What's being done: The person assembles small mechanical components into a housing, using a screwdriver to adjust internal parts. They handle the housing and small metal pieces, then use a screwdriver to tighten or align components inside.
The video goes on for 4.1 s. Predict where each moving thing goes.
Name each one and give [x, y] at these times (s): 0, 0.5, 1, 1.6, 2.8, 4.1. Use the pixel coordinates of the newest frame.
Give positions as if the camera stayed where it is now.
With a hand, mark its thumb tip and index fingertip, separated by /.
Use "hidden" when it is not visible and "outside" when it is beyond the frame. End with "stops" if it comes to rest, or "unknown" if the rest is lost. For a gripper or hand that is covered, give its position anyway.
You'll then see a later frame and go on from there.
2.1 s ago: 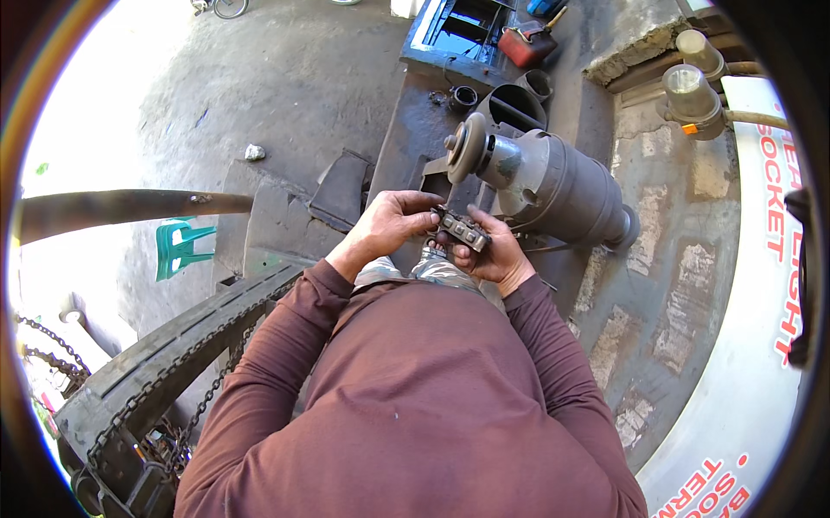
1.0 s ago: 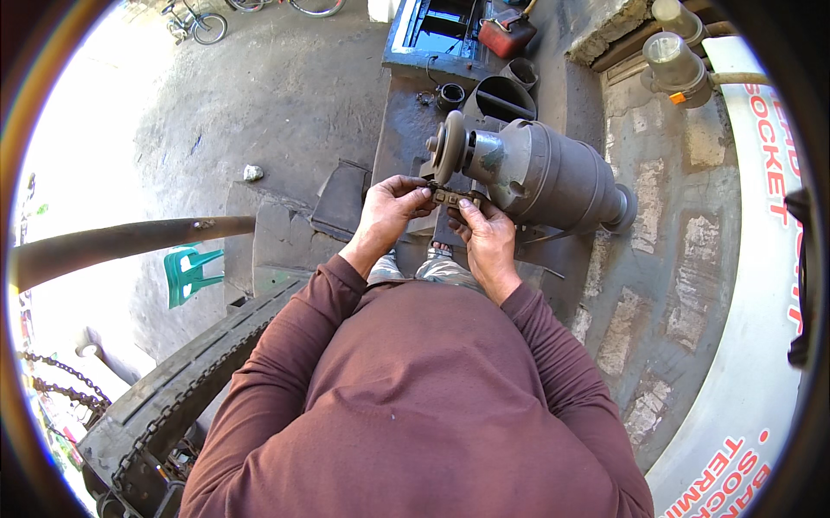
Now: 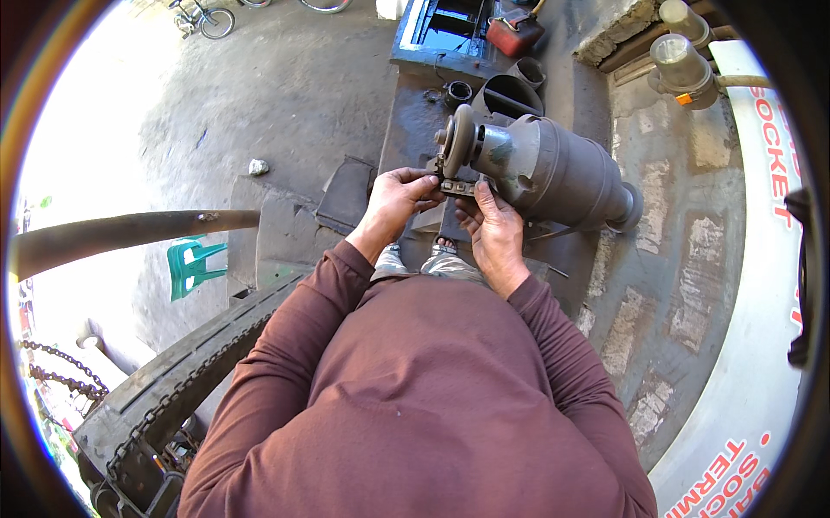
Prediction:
curved metal rectifier plate: [458, 188] [464, 199] [454, 212] [451, 213] [402, 240] outside
left hand: [433, 176]/[436, 177] [432, 191]/[433, 185] [427, 219]/[425, 195] [427, 227]/[430, 206] [391, 254]/[380, 240] outside
right hand: [483, 185]/[470, 184] [482, 205]/[475, 190] [477, 220]/[470, 203] [484, 208]/[463, 215] [517, 216]/[505, 228] [382, 455]/[380, 445]

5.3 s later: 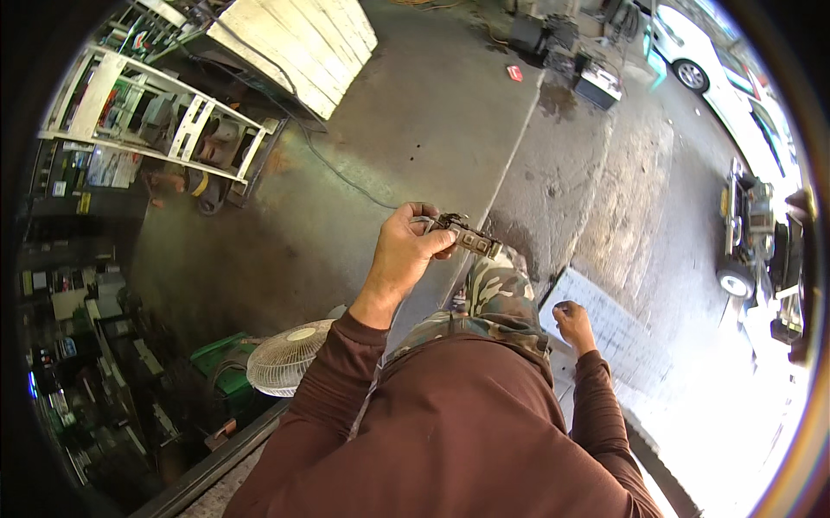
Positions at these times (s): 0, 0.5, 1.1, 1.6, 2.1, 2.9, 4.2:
curved metal rectifier plate: [469, 237] [453, 48] outside outside outside outside outside
left hand: [449, 230]/[437, 213] [437, 41]/[428, 44] outside outside outside outside outside
right hand: [554, 305]/[556, 305] [554, 202]/[557, 207] outside outside outside outside outside

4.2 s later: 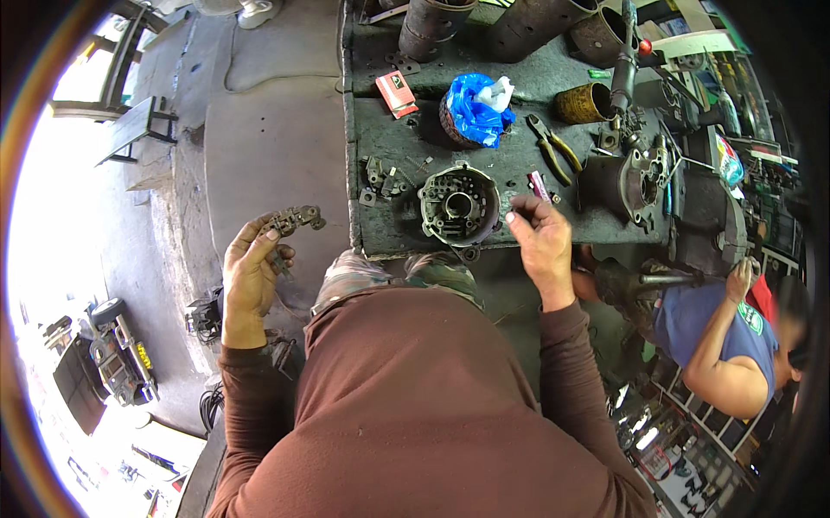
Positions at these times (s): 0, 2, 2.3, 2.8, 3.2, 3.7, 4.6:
curved metal rectifier plate: [293, 220] [333, 231] [336, 220] [319, 227] [324, 221] [326, 220] [358, 210]
left hand: [270, 231]/[273, 216] [316, 238]/[313, 225] [320, 229]/[319, 215] [301, 238]/[299, 223] [307, 232]/[307, 217] [306, 230]/[304, 216] [342, 216]/[338, 202]
right hand: [507, 214]/[508, 201] [504, 225]/[506, 211] [438, 209]/[434, 197] [436, 204]/[426, 194] [436, 201]/[431, 192] [436, 196]/[440, 193] [464, 216]/[467, 193]

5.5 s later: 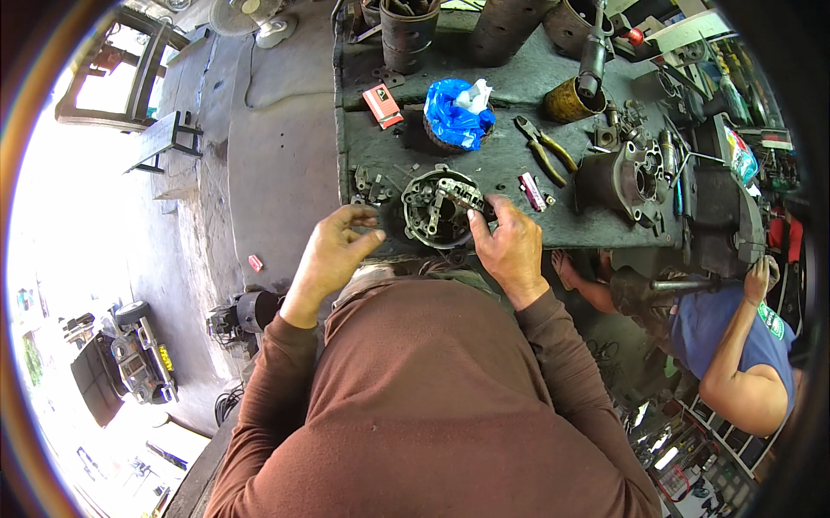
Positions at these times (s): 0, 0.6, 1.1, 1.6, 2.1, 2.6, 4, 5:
curved metal rectifier plate: [456, 194] [435, 190] [436, 189] [436, 189] [434, 188] [435, 188] [444, 187] [444, 187]
small black regulator with metal tabs: [372, 186] [372, 186] [372, 186] [372, 186] [372, 186] [372, 186] [458, 223] [513, 195]
left hand: [378, 232]/[371, 212] [397, 237]/[389, 215] [402, 232]/[390, 207] [408, 214]/[406, 197] [391, 201]/[386, 187] [375, 209]/[370, 161] [398, 238]/[390, 214] [348, 232]/[343, 240]
right hand: [472, 212]/[487, 199] [458, 204]/[468, 186] [454, 202]/[465, 181] [456, 202]/[463, 185] [454, 201]/[461, 185] [457, 199]/[463, 182] [470, 221]/[464, 214] [534, 192]/[513, 193]

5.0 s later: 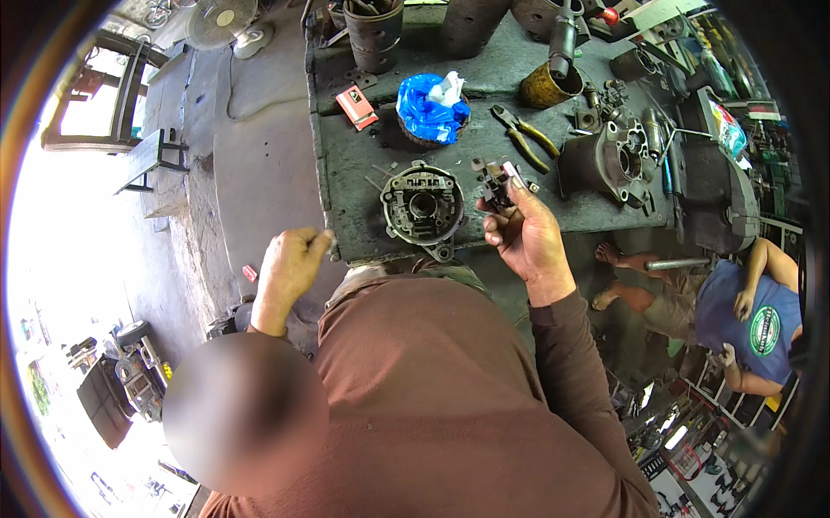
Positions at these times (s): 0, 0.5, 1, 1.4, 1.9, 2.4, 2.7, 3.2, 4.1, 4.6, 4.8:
small black regulator with metal tabs: [493, 185] [452, 226] [439, 225] [469, 220] [476, 230] [482, 234] [486, 235] [490, 188] [509, 189] stops
left hand: [331, 236]/[328, 245] [368, 222]/[364, 200] [391, 218]/[395, 198] [396, 208]/[405, 198] [396, 202]/[405, 198] [397, 195]/[410, 185] [399, 191]/[392, 179] [374, 187]/[368, 188] [399, 208]/[393, 188] [385, 207]/[413, 186] [395, 208]/[415, 186]
right hand: [515, 180]/[494, 183] [447, 228]/[457, 217] [437, 232]/[458, 217] [474, 227]/[490, 213] [475, 236]/[487, 219] [473, 240]/[488, 219] [482, 242]/[495, 227] [495, 190]/[508, 175] [470, 206]/[468, 195] [465, 204]/[458, 194] [460, 209]/[467, 184]

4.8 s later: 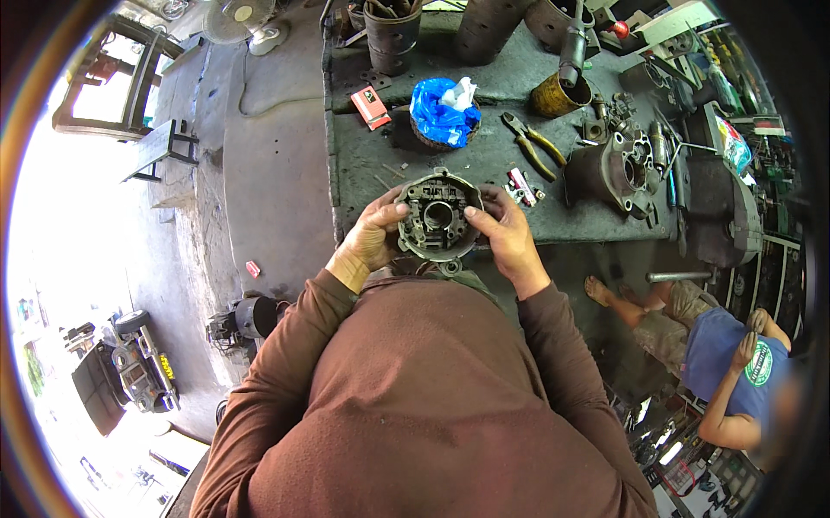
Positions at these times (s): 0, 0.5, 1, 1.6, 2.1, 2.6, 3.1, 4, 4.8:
round metal alternator housing: [440, 216] [440, 215] [438, 208] [440, 206] [437, 206] [433, 202] [427, 209] [425, 207] [420, 214]
small black regulator with metal tabs: [516, 194] hidden hidden hidden hidden hidden hidden [497, 207] [429, 220]
left hand: [404, 207]/[424, 187] [414, 209]/[429, 192] [408, 200]/[425, 194] [407, 197]/[427, 196] [405, 191]/[423, 191] [403, 178]/[415, 187] [419, 191]/[426, 170] stops
right hand: [467, 211]/[475, 188] [474, 206]/[467, 168] [473, 195]/[466, 172] [472, 200]/[475, 195] [466, 203]/[470, 191] [459, 204]/[465, 193] [446, 203]/[451, 195] [497, 226]/[516, 202] [443, 231]/[453, 219]

